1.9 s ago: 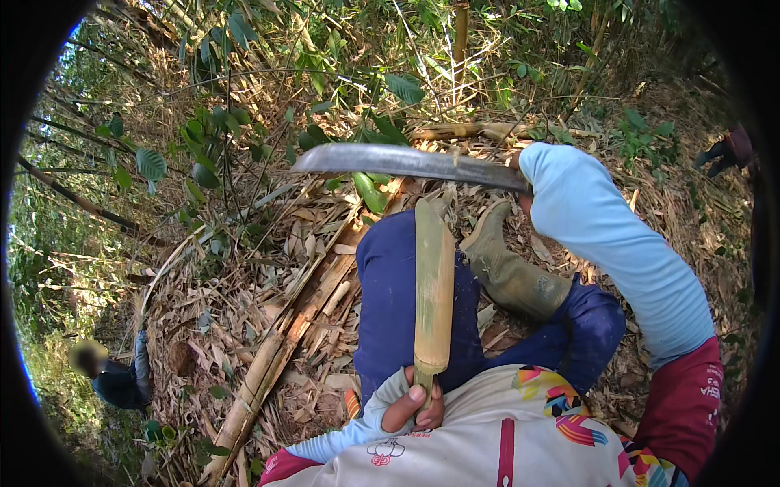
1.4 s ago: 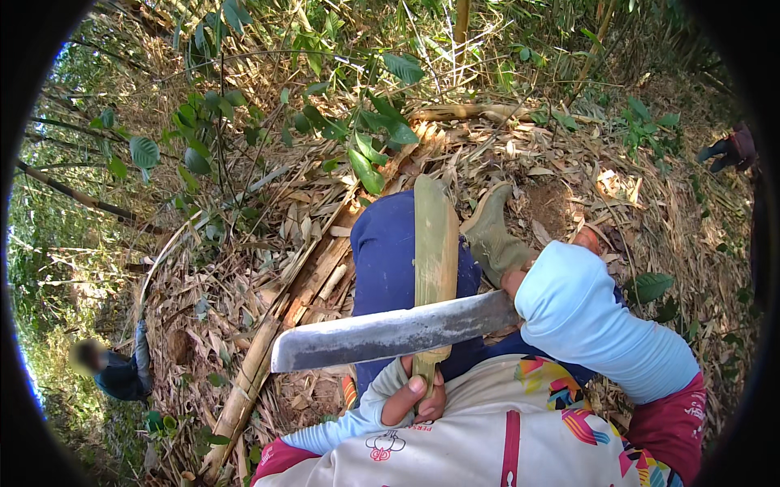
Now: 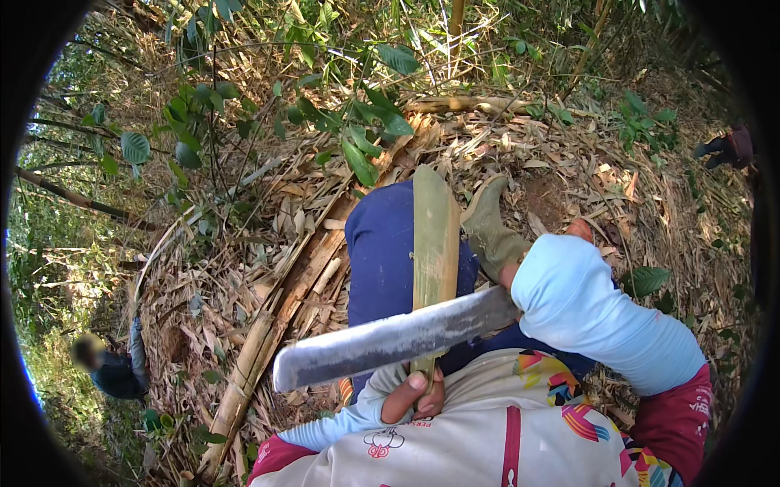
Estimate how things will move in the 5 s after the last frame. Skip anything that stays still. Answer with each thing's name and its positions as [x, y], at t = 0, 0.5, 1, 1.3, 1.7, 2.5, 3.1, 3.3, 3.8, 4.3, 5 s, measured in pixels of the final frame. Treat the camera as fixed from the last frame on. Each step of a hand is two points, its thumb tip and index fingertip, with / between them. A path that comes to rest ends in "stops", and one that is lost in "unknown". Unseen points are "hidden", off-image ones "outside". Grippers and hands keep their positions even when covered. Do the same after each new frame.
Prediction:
machete: [420, 334] [412, 265] [427, 285] [426, 267] [428, 211] [546, 237] [514, 253] [515, 253] [517, 255] [513, 251] [514, 248]
carved bamboo piece: [435, 274] [433, 277] [435, 275] [434, 280] [433, 280] [418, 297] [324, 215] [327, 212] [314, 215] [332, 229] [329, 262]
left hand: [422, 376]/[438, 376] [418, 375]/[436, 376] [421, 373]/[437, 375] [421, 375]/[437, 376] [420, 373]/[436, 375] [401, 359]/[424, 373] [321, 229]/[362, 238] [319, 219]/[357, 226] [310, 229]/[349, 239] [335, 288]/[371, 192] [267, 254]/[377, 230]
right hand: [524, 308]/[525, 286] [524, 262]/[519, 236] [542, 260]/[535, 233] [543, 246]/[538, 217] [547, 220]/[541, 194] [540, 284]/[552, 256] [522, 300]/[533, 265] [519, 292]/[528, 271] [524, 295]/[532, 277] [519, 299]/[528, 277] [524, 296]/[528, 269]

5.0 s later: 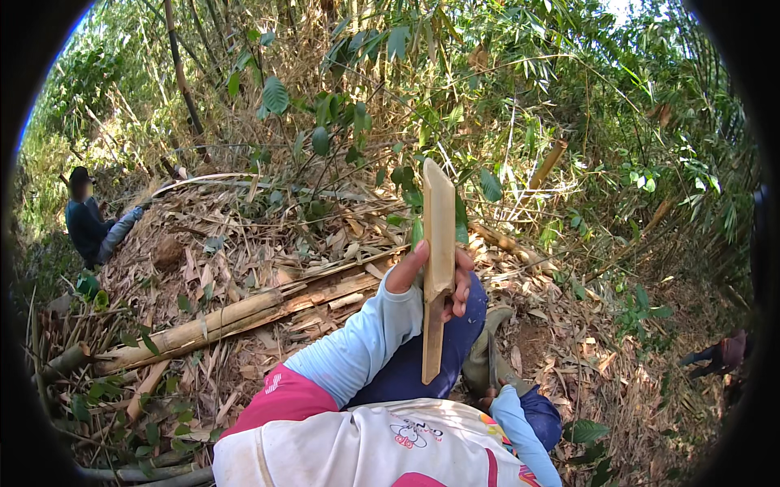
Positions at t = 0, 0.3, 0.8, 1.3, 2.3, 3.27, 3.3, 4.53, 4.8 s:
machete: [492, 363] [493, 364] [495, 364] [493, 363] [493, 364] [492, 367] [493, 368] [541, 344] [551, 313]
carved bamboo piece: [439, 263] [432, 268] [446, 279] [434, 282] [450, 305] [447, 307] [449, 306] [432, 291] [452, 304]
left hand: [415, 237]/[467, 264] [410, 234]/[449, 275] [459, 262]/[465, 257] [436, 246]/[447, 254] [463, 320]/[463, 266] [454, 339]/[462, 280] [454, 338]/[462, 281] [431, 307]/[435, 274] [453, 323]/[455, 303]
right hand: [482, 403]/[495, 385] [482, 403]/[496, 384] [481, 405]/[500, 384] [480, 404]/[499, 384] [481, 404]/[503, 386] [481, 405]/[501, 383] [481, 405]/[501, 383] [527, 386]/[547, 360] [534, 378]/[550, 346]

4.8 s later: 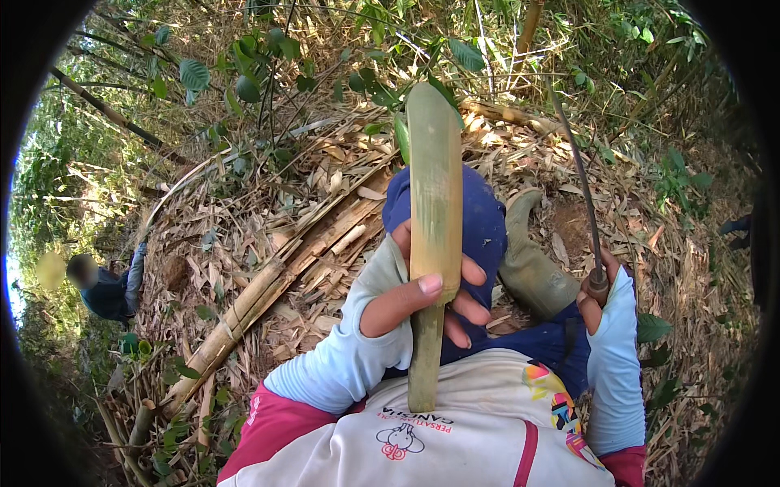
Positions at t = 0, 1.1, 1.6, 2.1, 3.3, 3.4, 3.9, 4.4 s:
machete: [589, 201] [423, 312] [418, 299] [415, 305] [420, 290] [420, 301] [423, 271] [419, 280]
carved bamboo piece: [435, 237] [484, 241] [481, 238] [480, 238] [478, 240] [477, 242] [478, 238] [472, 238]
left hand: [439, 275]/[445, 231] [457, 310]/[463, 353] [456, 309]/[470, 334] [455, 315]/[456, 348] [455, 314]/[471, 323] [454, 315]/[470, 325] [455, 314]/[470, 321] [455, 314]/[466, 319]
right hand: [583, 293]/[596, 247] [525, 290]/[530, 288] [527, 293]/[532, 282] [529, 293]/[532, 283] [532, 284]/[536, 276] [534, 288]/[537, 280] [533, 272]/[537, 259] [529, 273]/[529, 260]

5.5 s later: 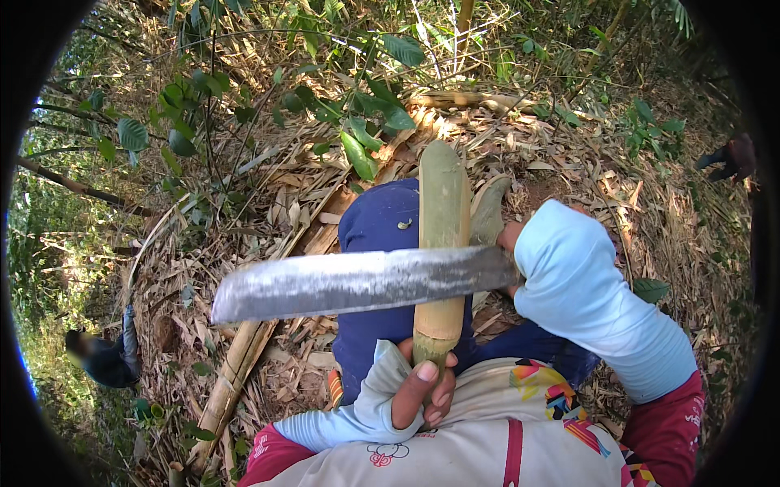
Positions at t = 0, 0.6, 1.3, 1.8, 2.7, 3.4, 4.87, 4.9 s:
machete: [388, 279] [392, 317] [390, 305] [384, 279] [384, 312] [392, 228] [387, 261] [386, 260]
right hand: [516, 272]/[513, 248] [513, 297]/[506, 277] [511, 283]/[498, 261] [513, 246]/[499, 236] [507, 278]/[497, 264] [519, 227]/[510, 212] [510, 245]/[503, 224] [508, 243]/[502, 221]

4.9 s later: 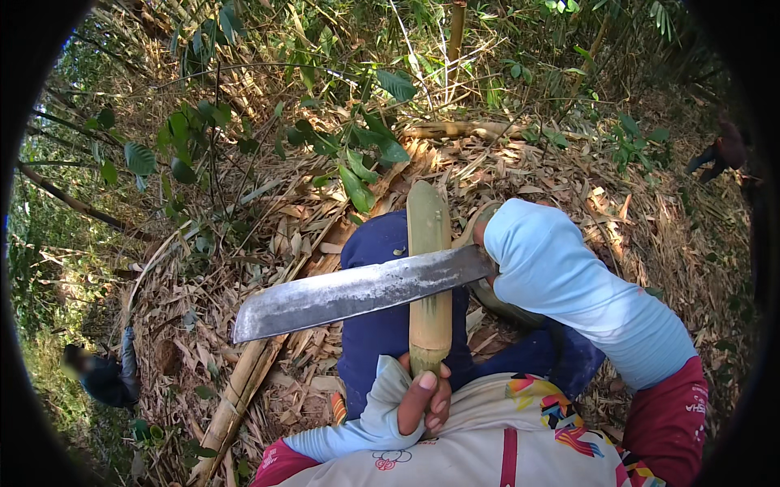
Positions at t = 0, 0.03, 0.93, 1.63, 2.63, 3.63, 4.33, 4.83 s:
machete: [385, 285] [384, 284] [477, 163] [395, 348] [386, 352] [383, 316] [377, 259] [373, 267]
right hand: [495, 264]/[489, 247] [494, 263]/[487, 244] [520, 239]/[522, 232] [501, 339]/[498, 318] [491, 315]/[490, 308] [491, 279]/[483, 261] [491, 259]/[487, 231] [491, 259]/[485, 234]

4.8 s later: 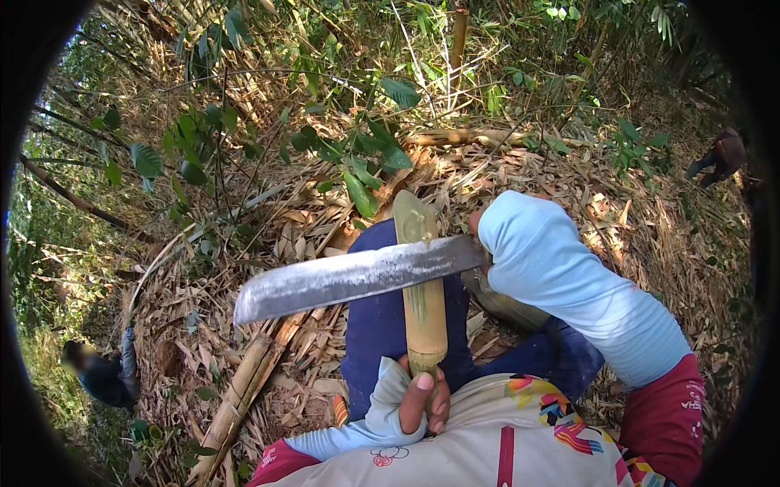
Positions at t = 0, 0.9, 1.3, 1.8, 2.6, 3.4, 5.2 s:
machete: [380, 270] [385, 269] [406, 137] [410, 253] [395, 338] [386, 275] [399, 321]
left hand: [428, 373]/[434, 371] [428, 375]/[436, 370] [426, 377]/[435, 372] [428, 379]/[440, 377] [426, 381]/[440, 355] [419, 379]/[435, 380] [436, 373]/[440, 367]
right hand: [494, 263]/[488, 239] [494, 262]/[487, 231] [506, 164]/[500, 151] [520, 278]/[521, 248] [500, 300]/[499, 284] [502, 249]/[493, 220] [505, 290]/[496, 271]

